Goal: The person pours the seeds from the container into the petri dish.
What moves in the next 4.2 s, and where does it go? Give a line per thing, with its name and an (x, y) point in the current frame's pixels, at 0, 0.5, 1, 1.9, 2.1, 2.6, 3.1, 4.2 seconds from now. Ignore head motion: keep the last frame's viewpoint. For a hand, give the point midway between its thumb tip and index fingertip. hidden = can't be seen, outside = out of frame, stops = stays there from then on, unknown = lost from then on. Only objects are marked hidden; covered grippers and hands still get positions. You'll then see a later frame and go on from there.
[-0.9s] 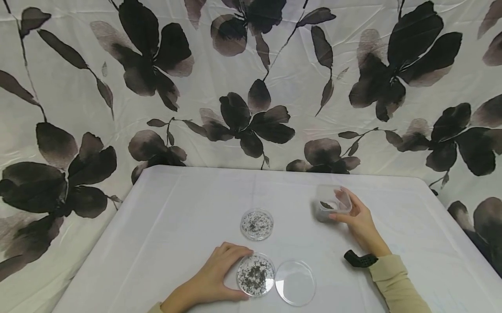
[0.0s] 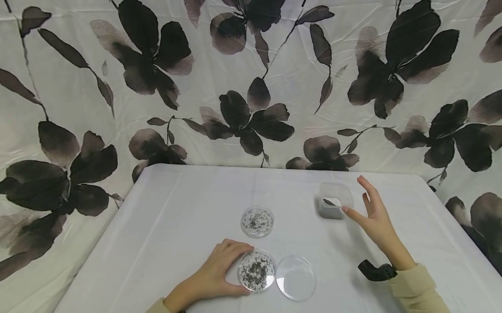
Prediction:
clear round petri dish lid: (296, 277) (296, 277) (296, 277) (296, 274) (293, 272) (275, 263) (257, 267) (255, 268)
right hand: (341, 193) (313, 227) (296, 258) (290, 266) (287, 262) (266, 256) (244, 264) (243, 275)

